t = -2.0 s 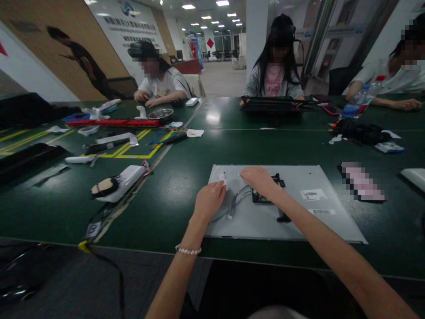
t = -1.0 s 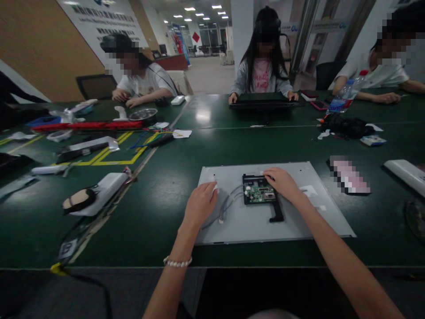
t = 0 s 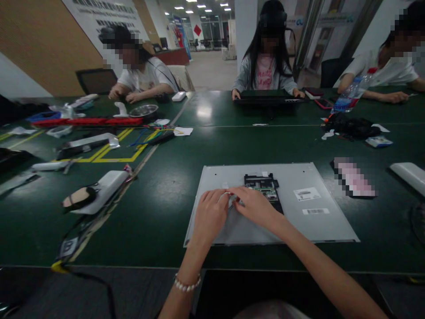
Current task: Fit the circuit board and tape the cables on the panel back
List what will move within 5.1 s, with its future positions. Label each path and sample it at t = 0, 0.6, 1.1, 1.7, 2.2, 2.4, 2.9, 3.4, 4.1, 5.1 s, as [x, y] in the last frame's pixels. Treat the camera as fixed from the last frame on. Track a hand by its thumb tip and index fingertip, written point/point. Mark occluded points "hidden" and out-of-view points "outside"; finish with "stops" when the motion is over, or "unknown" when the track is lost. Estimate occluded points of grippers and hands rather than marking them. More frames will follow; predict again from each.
grey metal display panel: [267, 204] [267, 204] [267, 204] [267, 204] [267, 204] [267, 204] [263, 203] [239, 203] [206, 193] [193, 189]
long white tape strip: [228, 192] [236, 189] [230, 203] [227, 199] [233, 205] [234, 205] [151, 183] stops
grey cable bundle: [231, 200] [226, 206] [224, 209] [234, 197] [236, 196] [236, 195] [149, 186] stops
left hand: [226, 200]/[231, 197] [227, 214]/[228, 199] [225, 214]/[228, 200] [228, 212]/[233, 204] [236, 210]/[231, 196] [238, 209]/[233, 196] [226, 206]/[217, 191] [218, 208]/[209, 196] [218, 210]/[213, 198] [221, 202]/[219, 188]
right hand: [236, 201]/[225, 192] [244, 195]/[237, 194] [240, 212]/[234, 212] [241, 217]/[234, 214] [250, 241]/[240, 220] [299, 205]/[292, 191] [326, 198]/[323, 187] [288, 219]/[281, 201] [250, 207]/[245, 191] [232, 202]/[230, 189]

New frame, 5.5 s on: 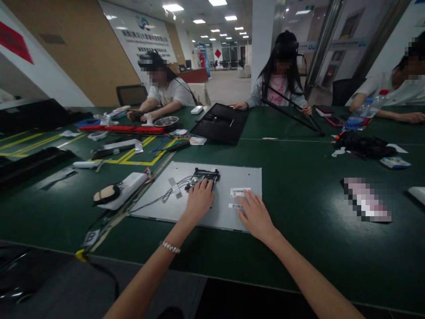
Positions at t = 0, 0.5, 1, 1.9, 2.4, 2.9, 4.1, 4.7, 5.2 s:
grey metal display panel: [206, 194] [206, 194] [206, 194] [206, 194] [207, 196] [216, 202] [265, 214] [275, 217] [280, 218]
green circuit board in black bracket: [203, 180] [198, 168] stops
long white tape strip: [175, 187] [175, 187] [170, 172] [197, 157] stops
left hand: [211, 192]/[213, 182] [206, 179]/[205, 171] [171, 181]/[172, 182] [186, 160]/[185, 156] [163, 173]/[163, 171] [163, 176]/[167, 175] [213, 191]/[212, 184] [227, 204]/[224, 191] [227, 175]/[227, 163]
right hand: [240, 210]/[238, 197] [239, 210]/[237, 197] [239, 211]/[236, 197] [240, 211]/[236, 197] [251, 201]/[252, 188] [280, 196]/[280, 185] [320, 211]/[329, 196] [315, 214]/[315, 201] [308, 218]/[308, 204]

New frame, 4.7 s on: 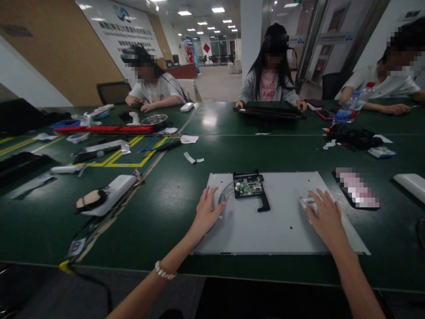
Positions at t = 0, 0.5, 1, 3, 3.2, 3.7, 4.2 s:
green circuit board in black bracket: [249, 187] [249, 187] [257, 187] [272, 203] stops
long white tape strip: [189, 158] [189, 158] [189, 158] [194, 156] [222, 167] [237, 180] [237, 180]
short white tape strip: [200, 160] [200, 160] [200, 160] [199, 159] [210, 166] [248, 190] [267, 188]
left hand: [222, 203]/[218, 189] [221, 173]/[219, 161] [250, 198]/[249, 174] [201, 161]/[204, 162] [220, 169]/[222, 170] [248, 192]/[251, 194] [264, 189]/[269, 187]
right hand: [309, 206]/[309, 194] [302, 210]/[302, 197] [302, 209]/[302, 197] [302, 209]/[300, 197] [303, 209]/[301, 197] [304, 206]/[301, 193] [276, 192]/[269, 192]

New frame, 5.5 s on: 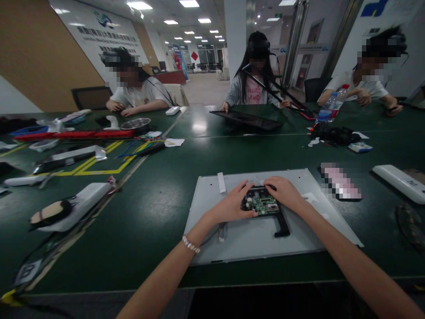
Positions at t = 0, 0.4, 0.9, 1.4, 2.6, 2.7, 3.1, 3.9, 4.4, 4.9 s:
grey metal display panel: [264, 214] [264, 214] [264, 214] [264, 214] [264, 214] [264, 214] [264, 214] [264, 214] [265, 213] [256, 213]
long white tape strip: [222, 183] [222, 183] [222, 183] [225, 184] [232, 220] [233, 221] [235, 222] [237, 215] stops
short white tape strip: [258, 187] [260, 187] [263, 183] stops
grey cable bundle: [222, 229] [222, 229] [222, 229] [222, 229] [231, 249] [231, 248] [230, 235] [239, 205] [126, 194] [126, 194]
left hand: [256, 216]/[255, 183] [257, 216]/[255, 183] [238, 183]/[239, 167] [223, 181]/[227, 174] [229, 206]/[231, 204] [229, 206]/[232, 205] [227, 210]/[234, 212] [231, 219]/[233, 208] [230, 215]/[228, 198] [227, 235]/[225, 216]
right hand: [268, 186]/[262, 186] [267, 186]/[262, 187] [267, 186]/[262, 187] [270, 183]/[266, 182] [244, 237]/[234, 232] [244, 238]/[235, 233] [241, 241]/[232, 234] [237, 279]/[235, 240] [331, 199]/[327, 188] [310, 216]/[306, 200]

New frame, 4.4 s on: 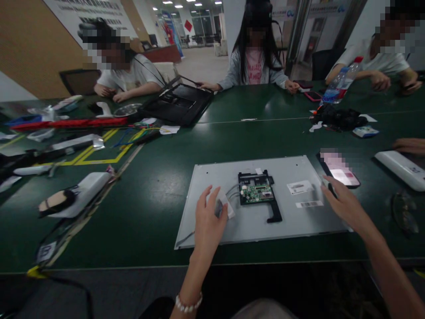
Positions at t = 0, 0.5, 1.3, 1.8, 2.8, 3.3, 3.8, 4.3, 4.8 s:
grey metal display panel: [259, 200] [250, 200] [219, 201] [191, 196] [176, 189] stops
green circuit board in black bracket: [256, 191] [256, 191] [256, 191] [256, 191] [178, 179] [173, 170] [167, 168] stops
long white tape strip: [228, 208] [228, 208] [228, 208] [228, 208] [228, 208] [228, 208] [228, 208] [120, 179] [148, 139]
left hand: [222, 204]/[221, 189] [219, 223]/[216, 207] [219, 234]/[220, 217] [218, 237]/[216, 219] [188, 198]/[186, 184] [183, 183]/[182, 172] [169, 176]/[165, 166] [141, 189]/[145, 187] [158, 150]/[160, 150]
right hand: [323, 188]/[321, 177] [301, 204]/[300, 189] [256, 206]/[249, 191] [224, 202]/[222, 187] [201, 199]/[205, 182] unknown

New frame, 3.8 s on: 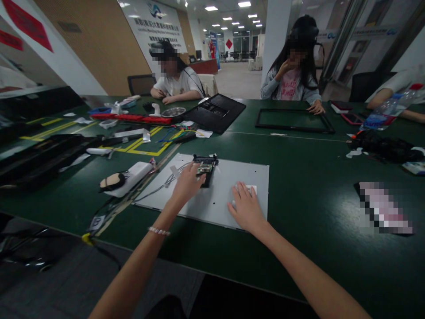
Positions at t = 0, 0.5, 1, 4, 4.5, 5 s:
grey metal display panel: [212, 189] [212, 189] [212, 189] [212, 189] [212, 189] [280, 221]
long white tape strip: [175, 172] [176, 172] [201, 142] [201, 149] stops
left hand: [203, 175]/[200, 165] [178, 181]/[180, 180] [196, 149]/[197, 149] [186, 179]/[188, 174] [203, 185]/[202, 180] [218, 193]/[218, 184]

